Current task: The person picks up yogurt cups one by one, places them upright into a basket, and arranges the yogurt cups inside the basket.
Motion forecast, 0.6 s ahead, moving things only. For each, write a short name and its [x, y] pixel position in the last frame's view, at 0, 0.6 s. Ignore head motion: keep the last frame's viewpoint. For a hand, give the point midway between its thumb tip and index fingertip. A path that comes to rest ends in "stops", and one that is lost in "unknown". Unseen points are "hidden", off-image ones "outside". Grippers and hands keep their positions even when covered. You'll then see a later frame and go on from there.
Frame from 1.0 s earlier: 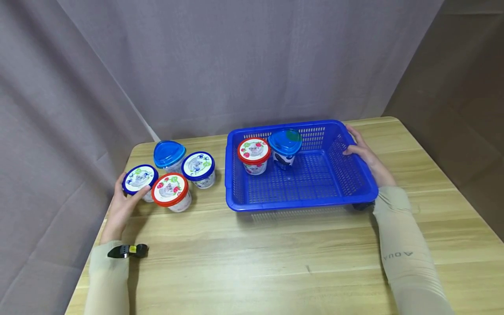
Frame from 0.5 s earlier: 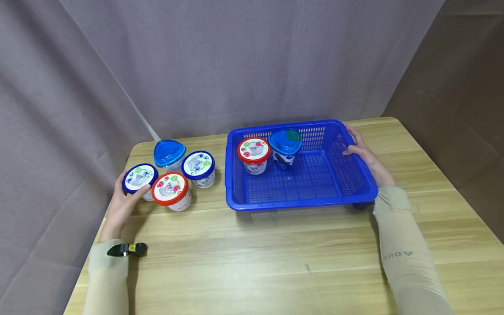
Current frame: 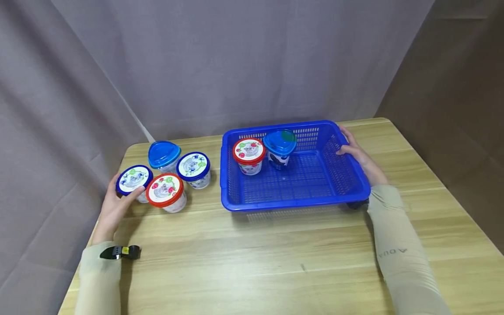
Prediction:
yogurt cup with round blue-rimmed lid: [127, 175] [114, 165]

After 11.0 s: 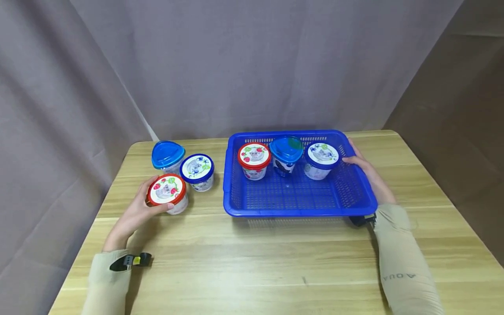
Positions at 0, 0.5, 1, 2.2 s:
yogurt cup with round red-rimmed lid: [169, 194] [169, 204] [167, 206] [166, 173]
left hand: [174, 189] [175, 199] [174, 201] [169, 169]

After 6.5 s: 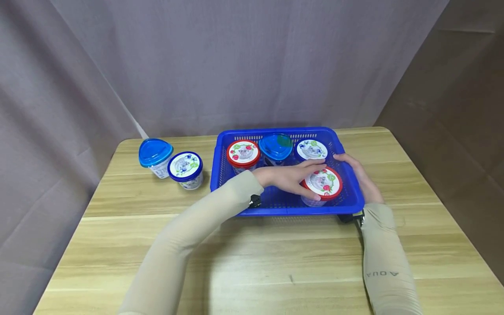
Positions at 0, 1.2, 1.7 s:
left hand: [330, 181] [326, 174] [306, 163]

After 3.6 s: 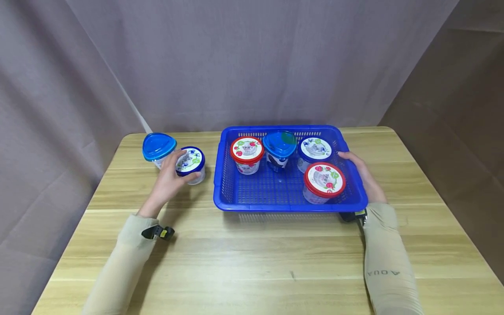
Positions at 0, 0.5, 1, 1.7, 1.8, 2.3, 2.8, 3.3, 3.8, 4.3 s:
yogurt cup with round blue-rimmed lid: [190, 165] [190, 170] [190, 173] [192, 175] [193, 175] [192, 177] [192, 176] [187, 172] [183, 160] [187, 147]
left hand: [202, 163] [201, 170] [200, 175] [195, 171] [194, 171] [196, 173] [195, 173] [193, 169] [188, 158] [192, 142]

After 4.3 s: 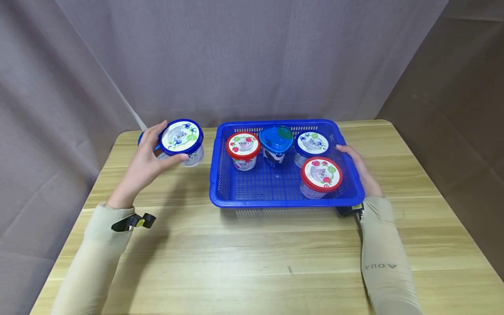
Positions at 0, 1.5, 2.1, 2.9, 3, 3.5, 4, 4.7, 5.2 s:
yogurt cup with round blue-rimmed lid: [182, 144] [254, 172] [257, 179] [260, 183] [263, 182] [267, 183] [272, 182] [282, 180] [282, 180]
left hand: [187, 139] [263, 165] [265, 175] [266, 179] [269, 179] [272, 178] [279, 178] [289, 175] [287, 171]

